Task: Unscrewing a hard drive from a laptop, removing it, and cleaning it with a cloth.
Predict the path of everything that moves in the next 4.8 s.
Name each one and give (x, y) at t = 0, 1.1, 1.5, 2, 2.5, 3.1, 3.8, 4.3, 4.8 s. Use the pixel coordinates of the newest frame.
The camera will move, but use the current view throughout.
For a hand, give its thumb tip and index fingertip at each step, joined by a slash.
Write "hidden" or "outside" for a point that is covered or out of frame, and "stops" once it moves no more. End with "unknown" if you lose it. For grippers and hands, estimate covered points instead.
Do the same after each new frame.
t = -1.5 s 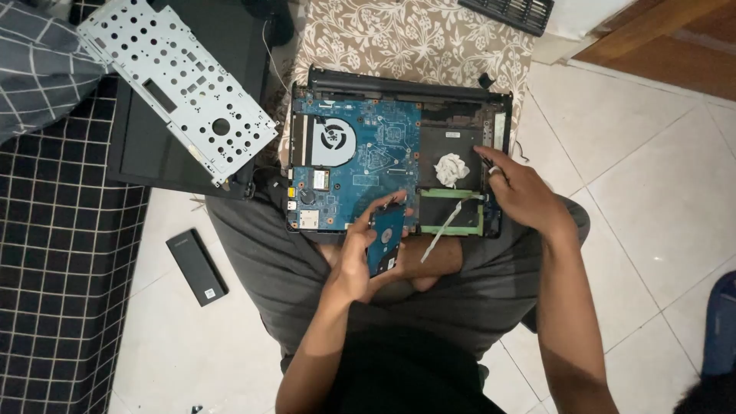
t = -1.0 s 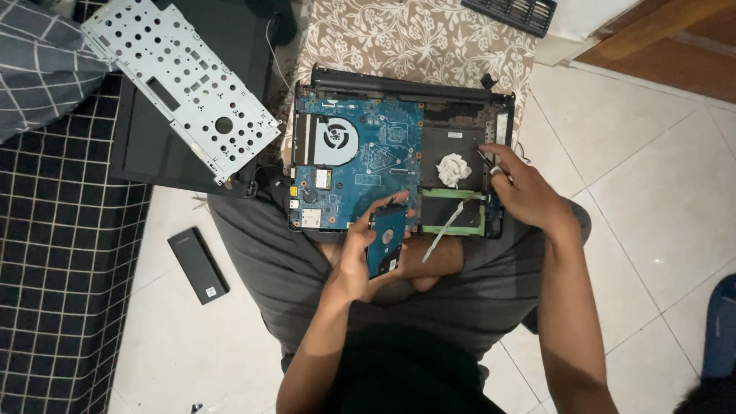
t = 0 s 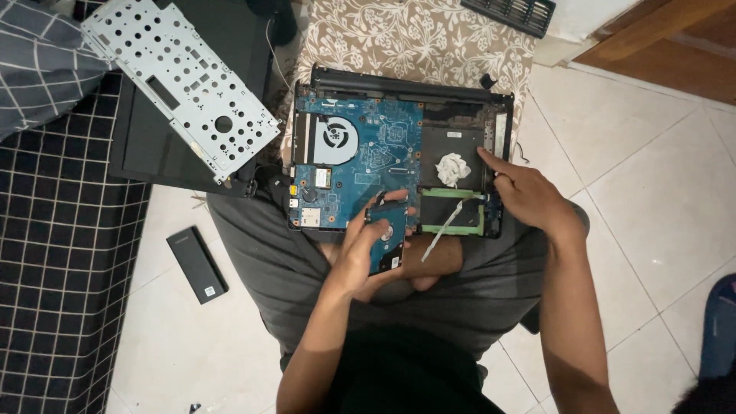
blue laptop hard drive: (388, 237) (401, 235) (409, 225) (403, 231) (394, 230) (362, 200) (380, 208) stops
black and white screwdriver: hidden hidden (421, 275) (416, 280) (413, 288) (441, 230) (436, 246) stops
left hand: (385, 220)/(404, 192) (365, 204)/(413, 180) (390, 211)/(411, 171) (384, 231)/(400, 175) (371, 224)/(385, 177) (367, 192)/(338, 143) (394, 211)/(389, 172) (394, 212)/(390, 170) (395, 214)/(400, 181)
right hand: (502, 174)/(480, 151) (487, 221)/(484, 212) (421, 233)/(416, 249) (408, 240)/(404, 253) (400, 250)/(396, 266) (430, 243)/(448, 213) (433, 249)/(432, 232) stops

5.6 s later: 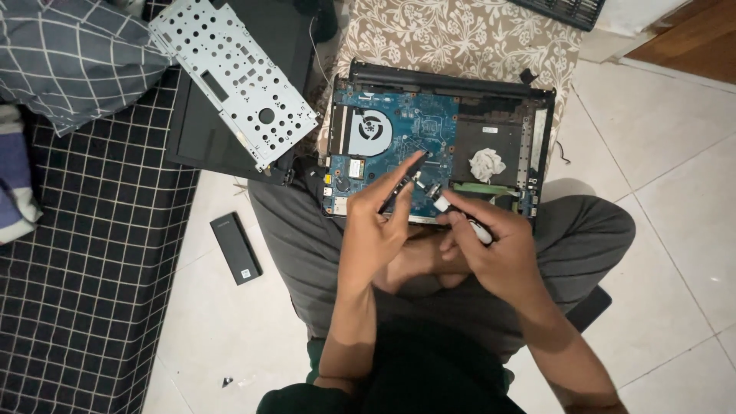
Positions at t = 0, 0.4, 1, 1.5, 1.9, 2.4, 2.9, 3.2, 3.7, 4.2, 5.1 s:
blue laptop hard drive: (404, 184) (396, 186) (391, 182) (383, 182) (375, 185) (381, 189) (382, 193) (380, 193) (380, 194) (388, 185) (413, 199)
black and white screwdriver: (457, 213) (440, 216) (452, 198) (445, 196) (436, 200) (441, 212) (442, 220) (430, 215) (438, 231) (438, 218) (446, 151)
left hand: (406, 188)/(422, 150) (399, 188)/(416, 151) (401, 182)/(406, 143) (395, 182)/(401, 147) (387, 186)/(395, 153) (384, 191)/(393, 161) (384, 192)/(388, 162) (383, 199)/(389, 163) (382, 210)/(385, 177) (390, 188)/(394, 160) (408, 193)/(411, 167)
right hand: (451, 218)/(442, 192) (447, 232)/(422, 219) (446, 199)/(444, 188) (435, 196)/(441, 188) (437, 192)/(434, 201) (426, 213)/(437, 197) (436, 223)/(442, 208) (432, 232)/(440, 216) (434, 246)/(445, 239) (433, 224)/(439, 221) (453, 147)/(487, 124)

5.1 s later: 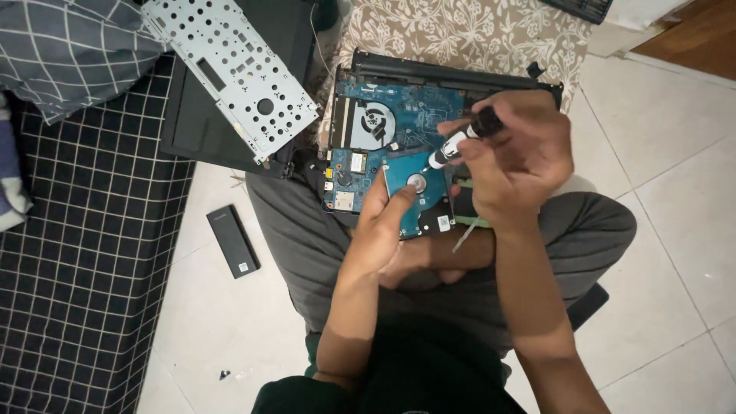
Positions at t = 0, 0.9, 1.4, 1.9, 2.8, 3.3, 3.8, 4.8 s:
blue laptop hard drive: (416, 192) (411, 196) (411, 196) (417, 199) (416, 199) (416, 200) (415, 198) (401, 198)
black and white screwdriver: (455, 144) (448, 146) (444, 146) (460, 148) (450, 149) (457, 152) (458, 142) (484, 154)
right hand: (463, 139)/(500, 115) (435, 154)/(475, 118) (466, 143)/(469, 111) (439, 153)/(484, 114) (471, 148)/(479, 112) (452, 171)/(490, 110) (481, 141)/(497, 100) (510, 147)/(552, 130)

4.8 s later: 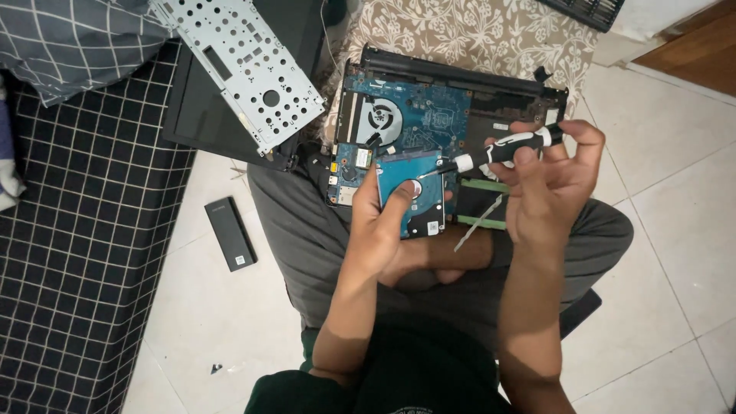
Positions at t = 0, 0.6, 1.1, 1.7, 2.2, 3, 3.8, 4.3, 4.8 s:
blue laptop hard drive: (411, 194) (407, 180) (401, 187) (396, 187) (396, 189) (421, 195) (409, 185) stops
black and white screwdriver: (495, 153) (520, 167) (497, 183) (493, 189) (498, 193) (484, 223) (562, 146) stops
left hand: (412, 182)/(418, 161) (415, 172)/(420, 150) (431, 180)/(414, 142) (426, 177)/(408, 148) (426, 177)/(411, 151) (447, 194)/(441, 170) (445, 182)/(435, 157) (436, 177)/(425, 151) (437, 179)/(426, 151)
right hand: (522, 147)/(563, 132) (557, 168)/(582, 158) (537, 188)/(563, 180) (528, 198)/(552, 189) (531, 203)/(556, 191) (454, 188)/(458, 184) (536, 141)/(533, 135) (527, 141)/(526, 133) (527, 144)/(528, 132)

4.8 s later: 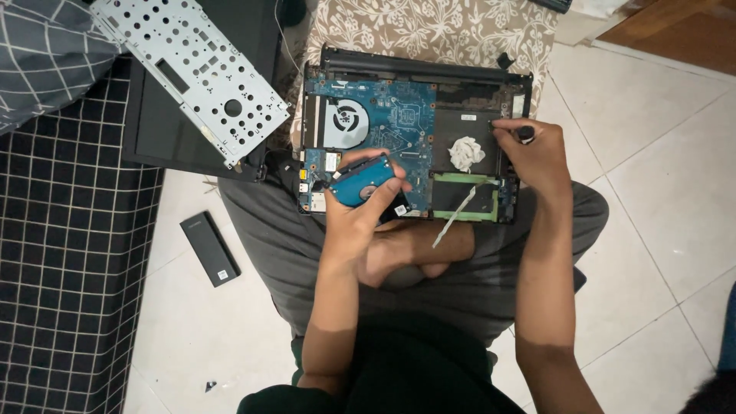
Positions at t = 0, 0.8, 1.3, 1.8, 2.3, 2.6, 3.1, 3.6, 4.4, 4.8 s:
black and white screwdriver: (524, 136) (505, 226) (423, 225) (421, 236) (421, 235) (424, 235) (425, 238) (428, 238) (427, 238) (431, 245)
left hand: (401, 180)/(387, 153) (322, 185)/(380, 141) (333, 186)/(371, 143) (339, 183)/(371, 143) (342, 181)/(374, 143) (345, 182)/(377, 143) (368, 213)/(398, 165) (367, 216)/(399, 168) (323, 182)/(378, 151) (329, 177)/(384, 154)
right hand: (495, 133)/(495, 122) (512, 189)/(491, 200) (442, 241)/(438, 209) (416, 246)/(409, 220) (419, 244)/(409, 221) (422, 242)/(411, 220) (441, 242)/(422, 221) (439, 230)/(415, 218) (422, 245)/(413, 215) (429, 259)/(414, 235)

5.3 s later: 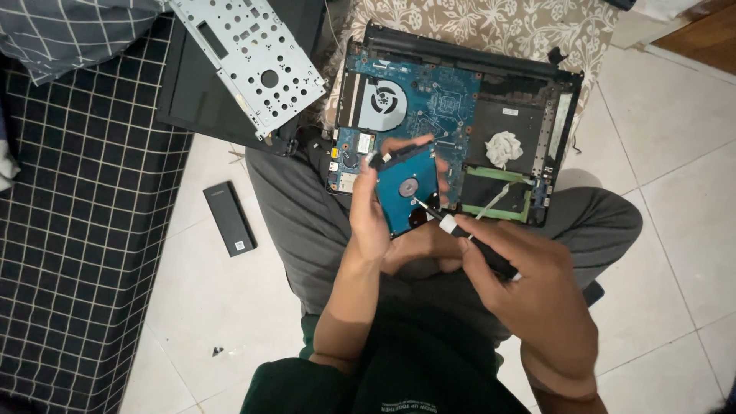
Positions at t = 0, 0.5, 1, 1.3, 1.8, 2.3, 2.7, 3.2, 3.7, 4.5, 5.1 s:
blue laptop hard drive: (408, 189) (419, 184) (414, 186) (415, 188) (405, 186) (404, 181) (397, 179) (397, 182) (393, 183) (391, 185) (417, 200)
black and white screwdriver: (466, 239) (471, 235) (464, 230) (449, 220) (457, 227) (450, 220) (447, 216) (451, 218) (449, 221) (483, 216) (523, 154)
left hand: (373, 161)/(428, 140) (399, 177)/(439, 149) (390, 171)/(432, 146) (389, 170)/(432, 150) (380, 172)/(417, 147) (377, 152)/(422, 135) (365, 150)/(412, 131) (364, 153)/(414, 134) (355, 154)/(413, 135) (344, 149)/(414, 133) (412, 211)/(420, 132)
right hand: (464, 250)/(455, 217) (466, 241)/(459, 211) (457, 241)/(447, 211) (469, 253)/(447, 225) (453, 240)/(461, 223) (447, 226)/(466, 241) (447, 223)/(458, 219) (452, 217)/(472, 225) (450, 220)/(470, 225) (474, 238)/(517, 212) (548, 162)/(540, 103)

